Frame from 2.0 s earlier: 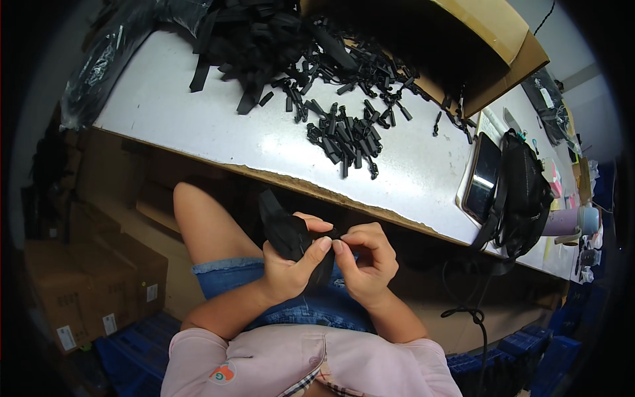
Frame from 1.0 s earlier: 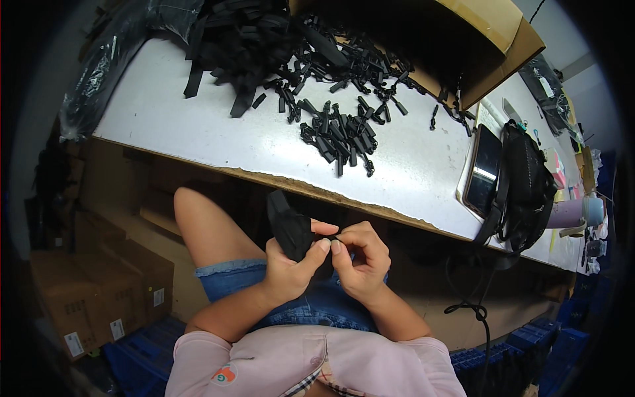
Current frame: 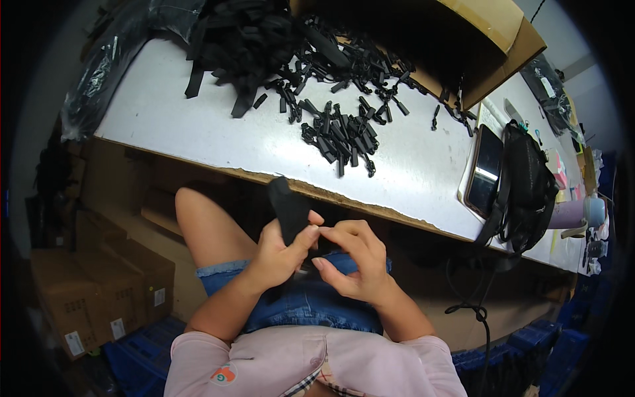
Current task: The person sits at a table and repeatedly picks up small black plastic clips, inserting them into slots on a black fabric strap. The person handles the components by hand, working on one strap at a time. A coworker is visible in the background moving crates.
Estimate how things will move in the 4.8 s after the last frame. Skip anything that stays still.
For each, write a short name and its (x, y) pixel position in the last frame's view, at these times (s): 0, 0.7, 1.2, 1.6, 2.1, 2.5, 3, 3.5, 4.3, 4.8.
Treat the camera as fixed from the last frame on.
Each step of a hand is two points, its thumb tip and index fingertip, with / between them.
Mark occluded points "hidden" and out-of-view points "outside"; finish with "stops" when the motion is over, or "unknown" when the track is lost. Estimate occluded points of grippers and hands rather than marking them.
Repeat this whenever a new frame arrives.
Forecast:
bunch of black fabric straps: (293, 220) (288, 243) (297, 227) (297, 227) (290, 236) (289, 229) (294, 227) (294, 234) (294, 233) (304, 223)
black plastic clip: (369, 166) (369, 166) (372, 161) (328, 205) (335, 231) (334, 233) (337, 235) (334, 238) (340, 235) hidden
left hand: (316, 230)/(318, 224) (326, 249)/(328, 242) (320, 228)/(324, 223) (334, 239)/(332, 231) (327, 240)/(327, 224) (324, 238)/(324, 225) (326, 242)/(329, 231) (330, 244)/(332, 231) (329, 246)/(329, 241) (325, 238)/(325, 232)
right hand: (320, 254)/(326, 240) (335, 246)/(334, 248) (375, 187)/(378, 173) (342, 234)/(347, 227) (336, 240)/(341, 232) (337, 240)/(341, 235) (340, 241)/(343, 240) (337, 245)/(336, 244) (336, 251)/(343, 246) (325, 248)/(327, 234)

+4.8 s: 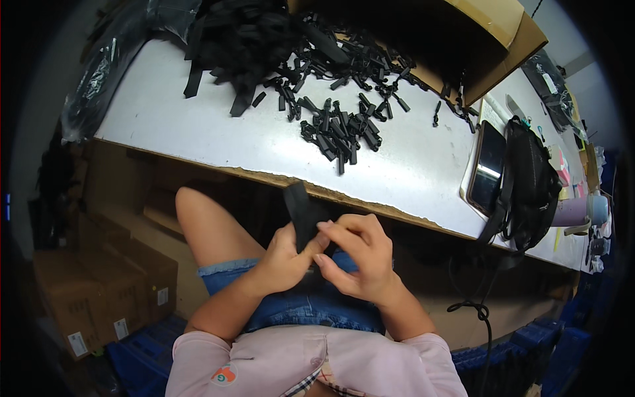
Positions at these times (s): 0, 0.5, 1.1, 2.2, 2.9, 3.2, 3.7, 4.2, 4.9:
bunch of black fabric straps: (306, 221) (285, 234) (262, 212) (297, 223) (291, 229) (290, 224) (292, 230) (293, 226) (308, 229)
small heap of black plastic clips: (340, 132) (340, 132) (345, 127) (353, 130) stops
left hand: (327, 237)/(327, 230) (322, 246)/(319, 236) (281, 206)/(287, 202) (327, 231)/(328, 224) (329, 235)/(328, 219) (325, 238)/(328, 221) (327, 238)/(328, 226) (324, 240)/(327, 234) (329, 249)/(331, 241)
right hand: (327, 247)/(329, 233) (331, 240)/(328, 243) (371, 167)/(363, 153) (348, 230)/(343, 220) (337, 236)/(342, 230) (339, 238)/(337, 237) (336, 237)/(337, 237) (336, 245)/(339, 238) (329, 236)/(330, 221)

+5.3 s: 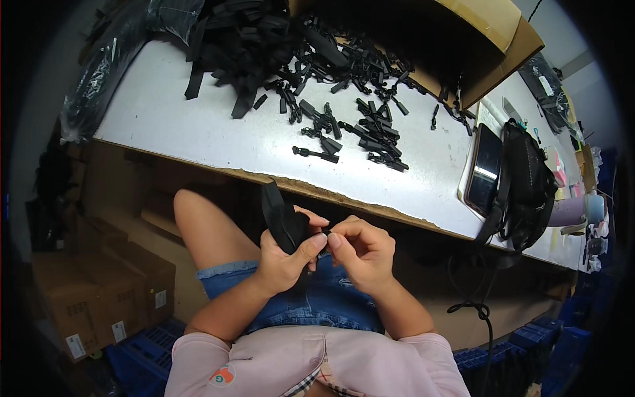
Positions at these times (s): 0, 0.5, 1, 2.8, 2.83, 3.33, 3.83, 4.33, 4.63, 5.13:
bunch of black fabric straps: (287, 227) (297, 223) (299, 225) (296, 230) (296, 230) (292, 234) (303, 231) (299, 236) (293, 237) (304, 231)
black plastic clip: (385, 164) (375, 161) (336, 209) (339, 235) (339, 235) (337, 238) stops
left hand: (323, 239)/(320, 230) (318, 223)/(324, 220) (333, 232)/(334, 226) (330, 242)/(332, 229) (330, 243)/(332, 229) (332, 247)/(328, 238) (333, 246)/(327, 246) (332, 249)/(333, 241) (329, 254)/(327, 243) (334, 250)/(333, 245)
right hand: (332, 238)/(330, 238) (371, 161)/(376, 155) (346, 228)/(347, 223) (337, 242)/(336, 242) (337, 242)/(336, 242) (340, 245)/(341, 233) (339, 243)/(345, 235) stops

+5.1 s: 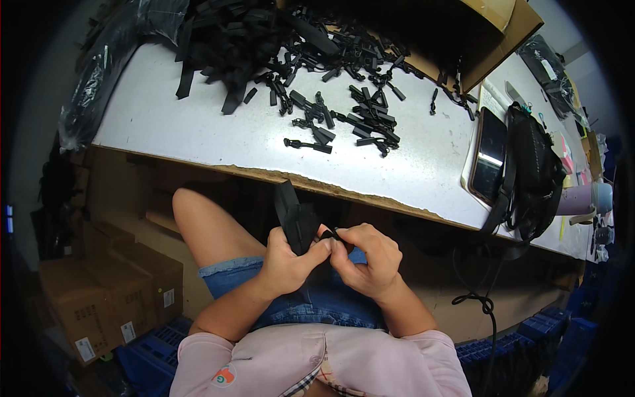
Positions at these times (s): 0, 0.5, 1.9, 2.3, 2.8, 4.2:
black plastic clip: (389, 144) (389, 144) (389, 144) (395, 137) (336, 224) (332, 229)
left hand: (331, 243)/(330, 239) (328, 244)/(328, 238) (323, 233)/(327, 226) (329, 224)/(332, 221) (333, 237)/(330, 228) (327, 235)/(331, 221)
right hand: (338, 238)/(343, 231) (338, 245)/(341, 234) (359, 207)/(359, 206) (398, 154)/(400, 149) (345, 232)/(344, 221) (336, 235)/(339, 233)

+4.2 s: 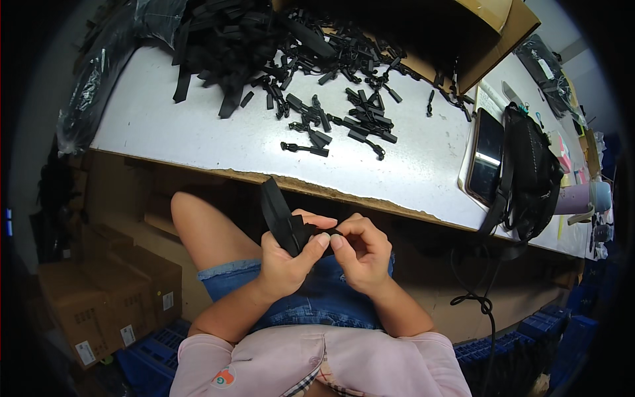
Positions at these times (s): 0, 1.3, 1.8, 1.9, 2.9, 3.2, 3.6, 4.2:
bunch of black fabric straps: (288, 228) (297, 226) (305, 227) (304, 226) (299, 221) (290, 225) stops
black plastic clip: (330, 232) (321, 242) hidden hidden hidden hidden hidden hidden
black plastic clip: (367, 143) (367, 143) (367, 143) (367, 143) (363, 145) (330, 201) (322, 208) (328, 232)
left hand: (325, 238)/(329, 224) (324, 251)/(324, 235) (329, 253)/(331, 234) (329, 253)/(329, 234) (322, 225)/(324, 221) (328, 232)/(329, 224) (326, 234)/(324, 227) (328, 243)/(320, 228)
right hand: (334, 237)/(337, 235) (326, 252)/(330, 239) (326, 251)/(325, 247) (329, 250)/(332, 246) (380, 166)/(381, 158) (340, 229)/(342, 221) (339, 234)/(334, 224) (339, 238)/(335, 226)

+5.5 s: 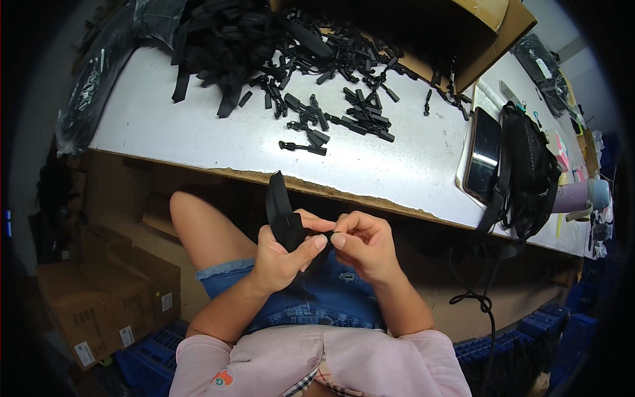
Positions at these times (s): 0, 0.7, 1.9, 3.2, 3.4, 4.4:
bunch of black fabric straps: (287, 224) (285, 225) (277, 235) (292, 238) (294, 230) (292, 238)
left hand: (323, 239)/(328, 226) (322, 237)/(325, 223) (318, 243)/(318, 239) (316, 255)/(309, 250) (325, 249)/(325, 244) (323, 252)/(326, 244)
right hand: (336, 238)/(338, 237) (331, 237)/(332, 235) (329, 249)/(333, 240) (359, 222)/(362, 212) (332, 242)/(337, 234) (334, 250)/(338, 243)

